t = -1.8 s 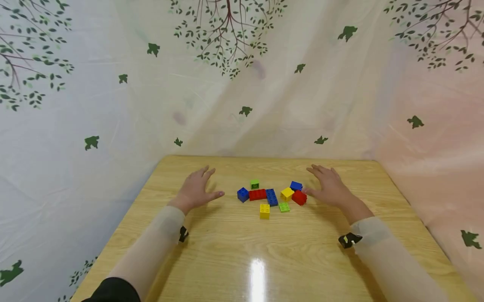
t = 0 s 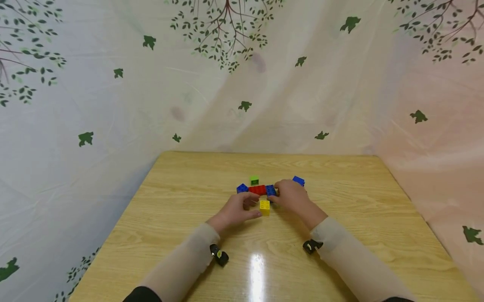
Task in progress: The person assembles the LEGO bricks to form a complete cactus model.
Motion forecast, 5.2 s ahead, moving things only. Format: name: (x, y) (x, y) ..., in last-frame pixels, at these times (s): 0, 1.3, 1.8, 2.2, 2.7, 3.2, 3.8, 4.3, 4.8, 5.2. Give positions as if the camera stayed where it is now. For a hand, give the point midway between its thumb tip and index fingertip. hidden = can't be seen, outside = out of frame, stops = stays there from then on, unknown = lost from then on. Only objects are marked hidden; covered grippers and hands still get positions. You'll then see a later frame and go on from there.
yellow square brick: (265, 207) (265, 211) (266, 214) (267, 214) (266, 216) stops
long flat blue brick: (271, 191) (276, 188) (276, 194) (273, 200) (272, 206) (271, 209) stops
left hand: (262, 206) (267, 212) (268, 215) stops
right hand: (273, 197) (276, 189) (274, 196) (271, 201) (270, 208) (269, 210) (268, 212) (269, 211) (266, 182) (261, 176)

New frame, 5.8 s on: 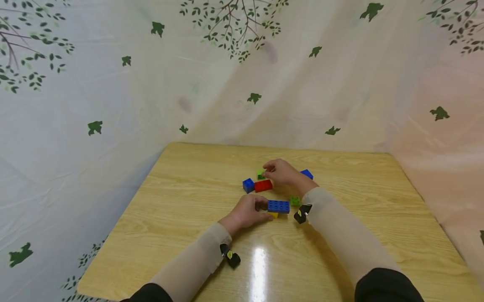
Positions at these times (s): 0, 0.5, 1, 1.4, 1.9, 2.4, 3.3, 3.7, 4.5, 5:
lime green square brick: (261, 174) (262, 175) (265, 175) (265, 175) (269, 172) (273, 172) (274, 182) (275, 191) (275, 202) (275, 203)
right hand: (264, 171) (264, 174) (266, 173) (266, 174) (269, 172) (275, 171) (275, 183) (277, 192) (276, 202) (275, 204)

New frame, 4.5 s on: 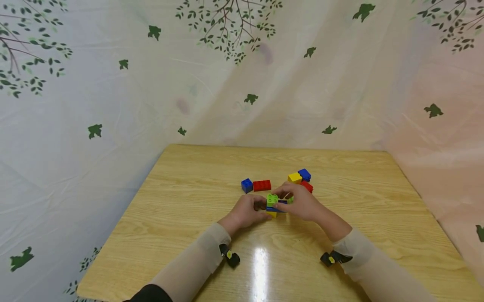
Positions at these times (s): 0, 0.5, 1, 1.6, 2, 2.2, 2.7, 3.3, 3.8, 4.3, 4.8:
blue square brick: (247, 185) (247, 185) (247, 185) (247, 185) (247, 185) (247, 185) (244, 177) (245, 172) stops
left hand: (272, 211) (273, 211) (273, 211) (272, 212) (269, 211) (265, 204) (258, 189) (263, 182) (269, 184) stops

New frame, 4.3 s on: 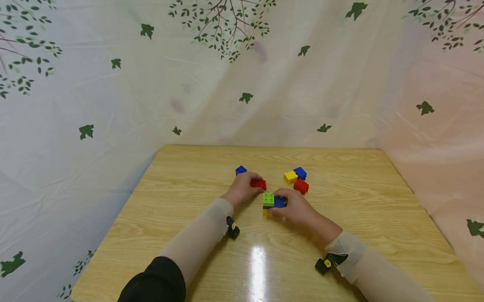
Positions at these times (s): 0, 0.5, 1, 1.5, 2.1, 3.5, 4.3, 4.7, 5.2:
long red brick: (258, 185) (256, 184) (257, 185) (258, 187) (261, 189) (263, 195) stops
left hand: (265, 184) (264, 184) (264, 186) (265, 186) (268, 189) (272, 196) (272, 197) (272, 198) (267, 188)

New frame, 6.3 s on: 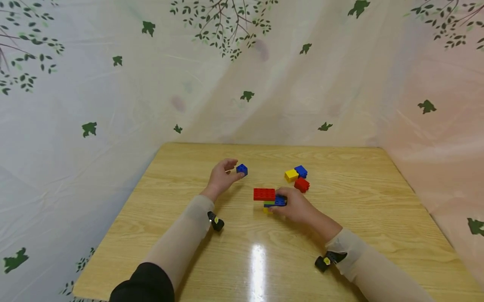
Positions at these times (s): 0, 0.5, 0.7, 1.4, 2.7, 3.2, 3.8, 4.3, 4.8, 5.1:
blue square brick: (242, 170) (242, 170) (242, 169) (241, 170) (243, 173) (243, 175) (243, 178) (248, 181) (251, 184) (251, 187)
left hand: (241, 167) (245, 168) (247, 168) (246, 170) (247, 173) (248, 175) (248, 179) (253, 182) (256, 186) (257, 187)

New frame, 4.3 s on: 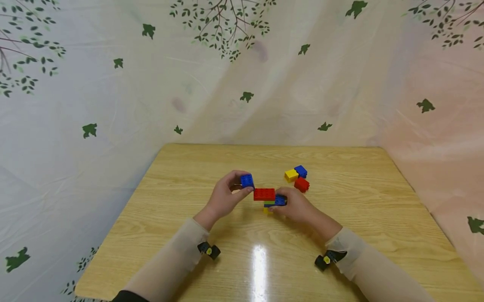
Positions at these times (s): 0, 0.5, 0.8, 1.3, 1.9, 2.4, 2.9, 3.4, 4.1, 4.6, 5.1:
long flat blue brick: (278, 201) (278, 202) (278, 201) (277, 202) (278, 202) (278, 202) (277, 201) (273, 197) (264, 198) (256, 201) (255, 202)
lime green square brick: (269, 202) (270, 203) (270, 202) (269, 203) (270, 202) (269, 202) (268, 201) (265, 197) (256, 194) stops
long red brick: (264, 195) (264, 194) (264, 195) (265, 194) (265, 195) (266, 194) (265, 193) (262, 189) (253, 185) stops
blue square brick: (247, 181) (250, 184) (251, 186) (253, 187) (253, 187) (254, 187) (252, 186) (249, 181) (244, 172) stops
left hand: (252, 182) (255, 186) (256, 187) (258, 188) (259, 189) (259, 189) (259, 198) (261, 204) (257, 199) (254, 197) (253, 197)
right hand: (271, 203) (270, 204) (270, 204) (271, 204) (271, 204) (270, 204) (270, 202) (268, 199) (258, 200) (256, 203) (273, 195)

